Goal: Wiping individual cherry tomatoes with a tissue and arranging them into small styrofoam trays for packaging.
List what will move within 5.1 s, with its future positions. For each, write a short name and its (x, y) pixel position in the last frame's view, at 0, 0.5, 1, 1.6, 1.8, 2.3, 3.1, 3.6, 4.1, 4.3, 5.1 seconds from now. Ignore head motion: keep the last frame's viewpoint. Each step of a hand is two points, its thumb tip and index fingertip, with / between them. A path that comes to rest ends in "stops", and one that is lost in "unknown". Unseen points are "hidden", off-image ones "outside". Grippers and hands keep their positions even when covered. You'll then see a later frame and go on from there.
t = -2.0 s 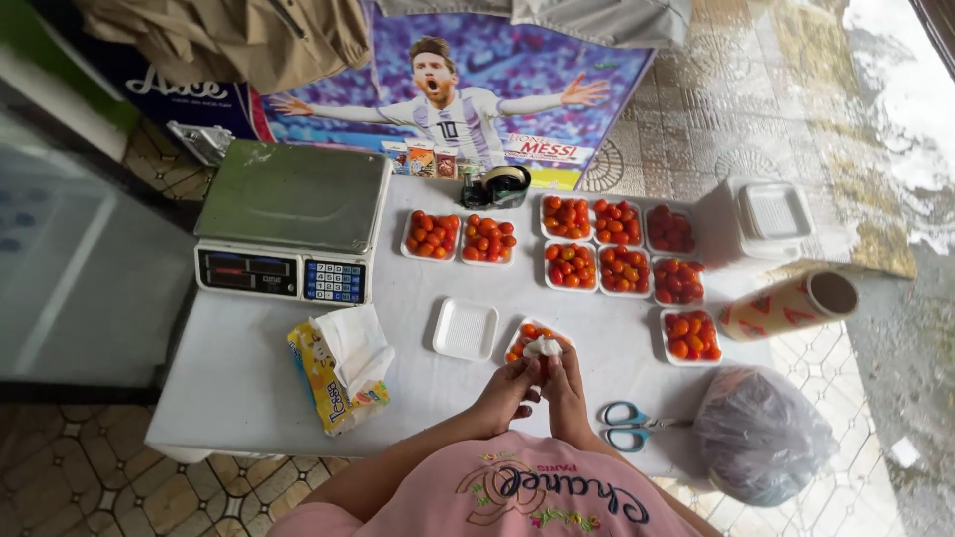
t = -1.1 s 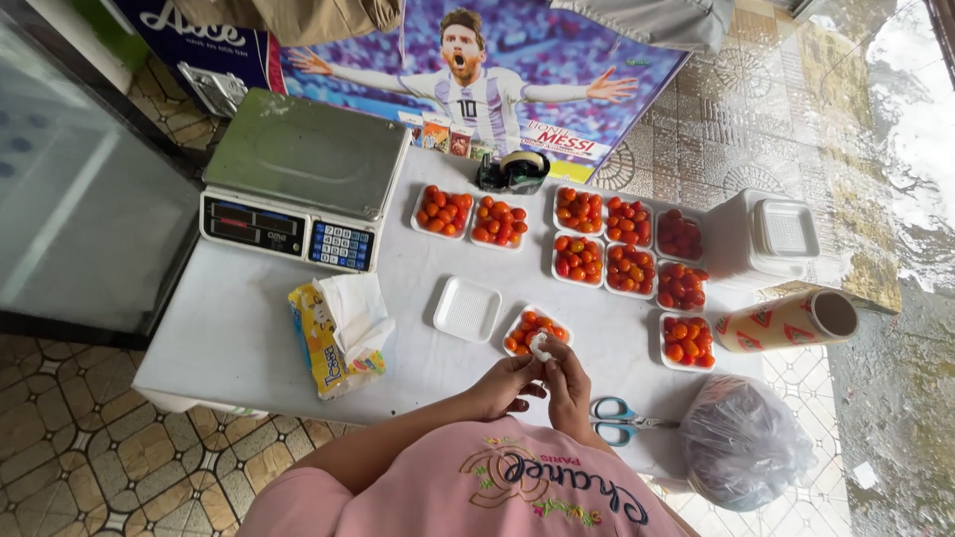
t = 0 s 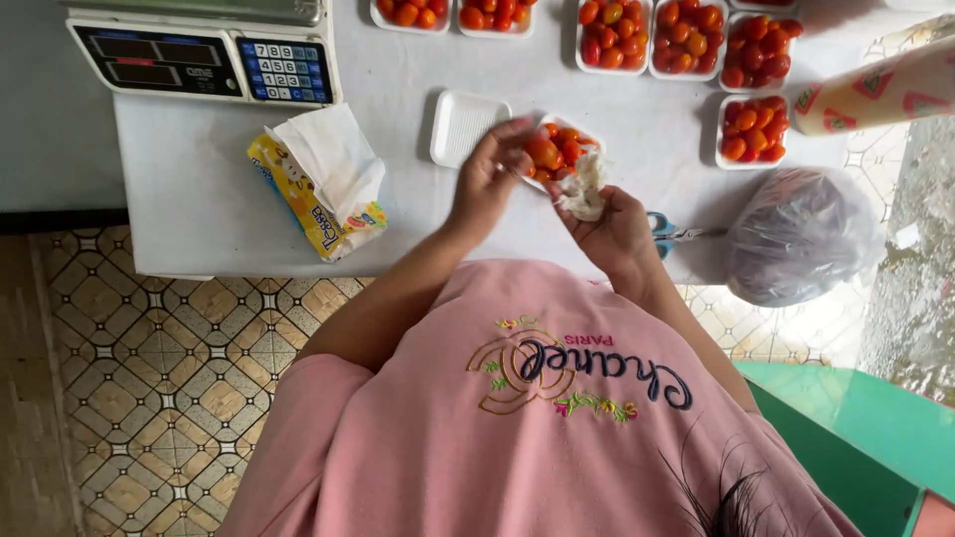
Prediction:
crumpled white tissue: (583, 188) (641, 202) (635, 193) (599, 141) (605, 151) (600, 164) (584, 168) (581, 175) (566, 189) (566, 189) (578, 178)
red cherry tomato: (542, 152) (507, 135) (479, 122) stops
red cherry tomato: hidden hidden hidden (595, 164) (609, 176) (614, 188) (598, 194) (593, 199) (592, 203) (592, 204) (592, 211)
left hand: (529, 154)/(526, 121) (487, 124)/(482, 101) (569, 160)/(576, 151) (598, 172)/(601, 175) (599, 181)/(600, 169) (596, 178)/(593, 185) (574, 192)/(582, 187) (563, 190)/(575, 191) (564, 198)/(565, 199) (568, 202)/(568, 202) (581, 213)/(575, 197)
right hand: (595, 186)/(574, 177) (656, 194)/(646, 182) (647, 186)/(641, 169) (627, 166)/(621, 151) (633, 161)/(621, 139) (630, 182)/(608, 163) (609, 184)/(594, 170) (605, 178)/(592, 171) (585, 201)/(564, 180) (584, 195)/(568, 184) (596, 188)/(576, 181)

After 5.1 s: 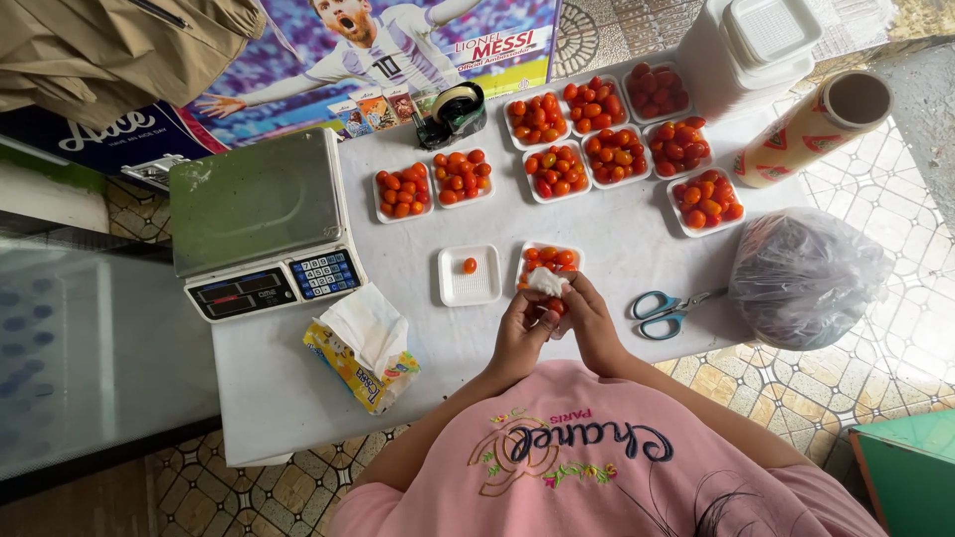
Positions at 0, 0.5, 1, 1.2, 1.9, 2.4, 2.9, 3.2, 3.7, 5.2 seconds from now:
crumpled white tissue: (548, 283) (540, 292) (554, 285) (554, 285) (560, 288) (618, 301) (606, 302) (609, 295) (565, 278) (556, 294)
red cherry tomato: (554, 306) (556, 305) (558, 305) (556, 302) (554, 305) (464, 284) (456, 279) stops
red cherry tomato: hidden hidden hidden hidden hidden hidden hidden (555, 269) hidden (571, 305)
left hand: (558, 310)/(551, 299) (547, 301)/(553, 303) (559, 317)/(553, 302) (557, 309)/(547, 292) (562, 314)/(541, 289) (466, 296)/(465, 277) (550, 286)/(545, 270) (558, 281)/(551, 261) (576, 285)/(580, 293) (574, 297)/(576, 304)
right hand: (564, 287)/(548, 287) (560, 301)/(537, 292) (573, 282)/(554, 285) (572, 280)/(557, 286) (564, 284)/(548, 276) (624, 280)/(625, 278) (614, 297)/(620, 273) (622, 289)/(630, 270) (581, 276)/(571, 269) (581, 270)/(557, 291)

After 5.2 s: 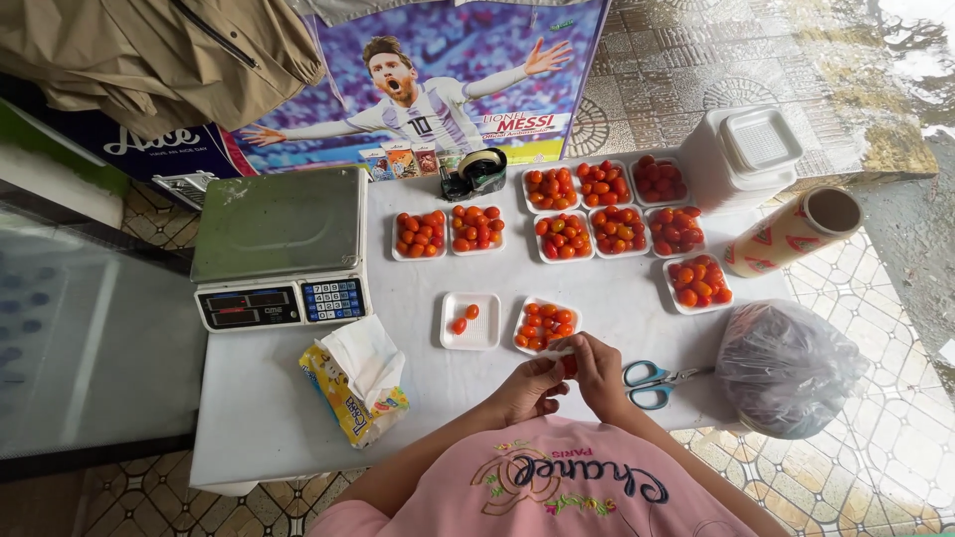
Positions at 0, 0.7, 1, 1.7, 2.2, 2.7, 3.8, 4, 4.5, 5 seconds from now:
crumpled white tissue: (554, 354) (542, 339) (545, 341) (553, 338) (555, 381) (562, 383) (559, 391) (560, 394) (563, 399) (592, 382)
red cherry tomato: (567, 365) (552, 361) (552, 363) (544, 365) (535, 370) (539, 363) (541, 365) (542, 367) (533, 364) (477, 331)
left hand: (570, 359)/(571, 366) (560, 359)/(561, 360) (558, 356)/(563, 370) (568, 357)/(562, 354) (555, 377)/(548, 359) (552, 369)/(545, 334) (556, 368)/(547, 352) (553, 367)/(547, 354) (562, 378)/(551, 356) (484, 341)/(482, 331)
right hand: (579, 334)/(555, 351) (574, 332)/(550, 346) (572, 333)/(553, 344) (577, 331)/(568, 346) (555, 338)/(535, 363) (565, 346)/(548, 358) (561, 346)/(545, 356) (561, 351)/(547, 359) (560, 362)/(548, 353) (601, 368)/(590, 355)

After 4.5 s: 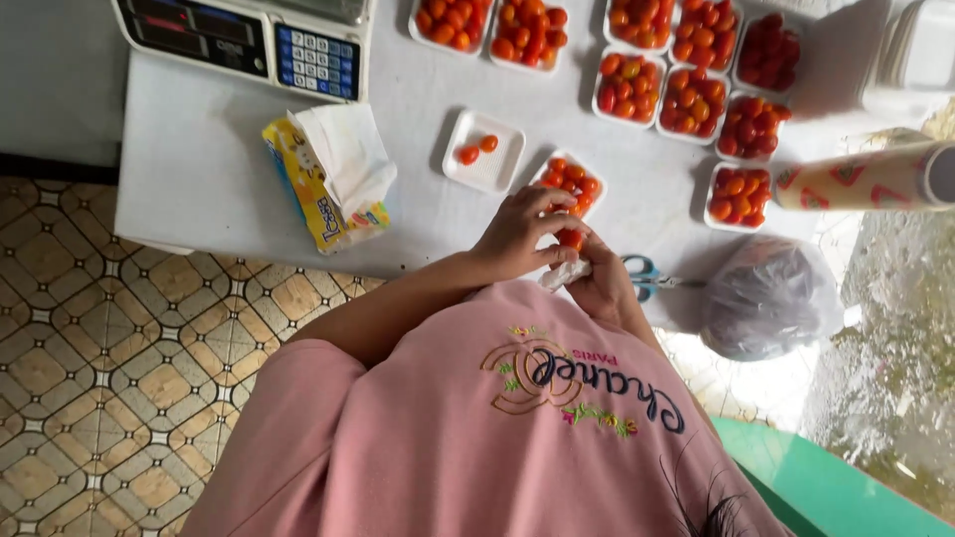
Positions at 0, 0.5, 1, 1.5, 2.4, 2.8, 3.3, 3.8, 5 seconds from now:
crumpled white tissue: (566, 273) (601, 264) (606, 250) (615, 206) (596, 199) (594, 211) (596, 210) (592, 220) (594, 229)
red cherry tomato: (570, 237) (498, 170) (487, 164) stops
orange-red cherry tomato: hidden hidden hidden (576, 213) hidden hidden hidden (590, 232) hidden
left hand: (581, 256)/(580, 228) (494, 179)/(497, 166) (528, 207)/(530, 199) (570, 212)/(578, 207) (604, 233)/(578, 184) (590, 233)/(572, 224) (600, 242)/(583, 213) (599, 232)/(588, 218) (580, 249)/(577, 218)
right hand: (578, 235)/(568, 220) (618, 255)/(608, 236) (623, 253)/(628, 254) (633, 218)/(639, 202) (609, 217)/(599, 206) (603, 221)/(592, 223) (606, 219)/(597, 227) (602, 225)/(591, 225) (576, 235)/(573, 230)

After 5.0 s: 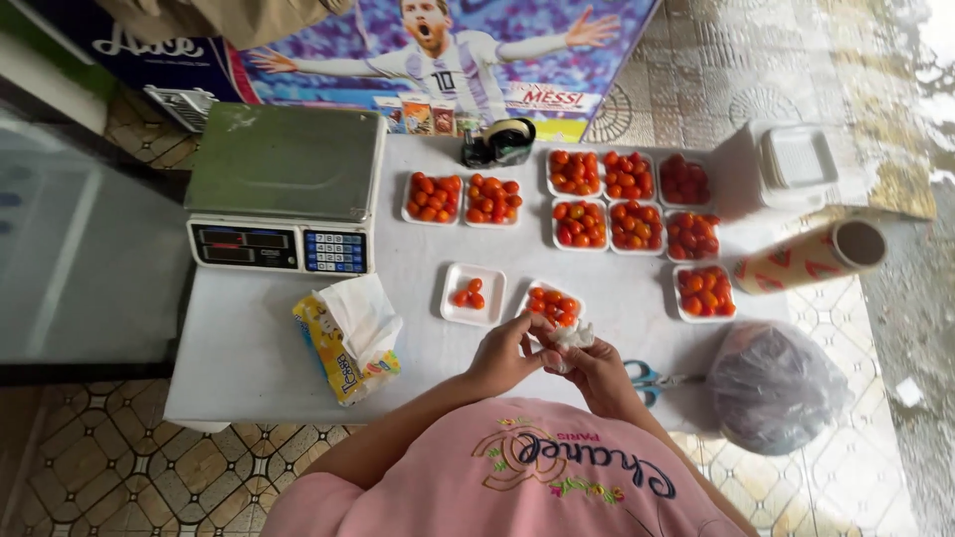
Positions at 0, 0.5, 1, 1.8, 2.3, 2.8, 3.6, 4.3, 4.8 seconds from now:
crumpled white tissue: (571, 339) (569, 332) (571, 309) (565, 321) (578, 310) (571, 313) (617, 346) (609, 349) (565, 318)
orange-red cherry tomato: hidden hidden (537, 315) (537, 320) (537, 324) (534, 307) (460, 285) (469, 274) (469, 274)
left hand: (560, 356)/(551, 331) (549, 348)/(540, 335) (541, 316)/(537, 312) (543, 319)/(538, 319) (558, 340)/(546, 314) (542, 318)/(544, 299) (454, 289)/(456, 284) (550, 292)/(541, 287) (572, 316)/(563, 324)
right hand: (557, 346)/(555, 343) (551, 338)/(548, 334) (556, 316)/(560, 304) (553, 327)/(556, 320) (555, 316)/(557, 311) (558, 313)/(561, 303) (622, 344)/(617, 334) (625, 346)/(614, 337) (574, 335)/(565, 306)

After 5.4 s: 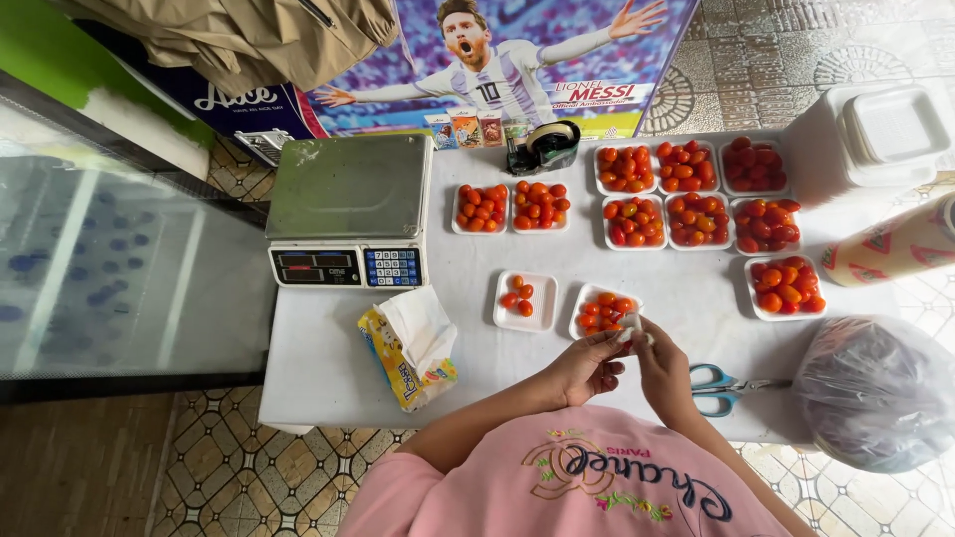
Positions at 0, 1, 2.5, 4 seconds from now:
crumpled white tissue: (631, 336) (598, 336) (599, 359) (607, 340)
left hand: (631, 334)/(626, 338) (607, 347)/(603, 344) (607, 353)/(608, 369) (607, 353)/(618, 355)
right hand: (636, 330)/(631, 315) (620, 354)/(599, 322) (600, 360)/(588, 330) (615, 346)/(602, 330)

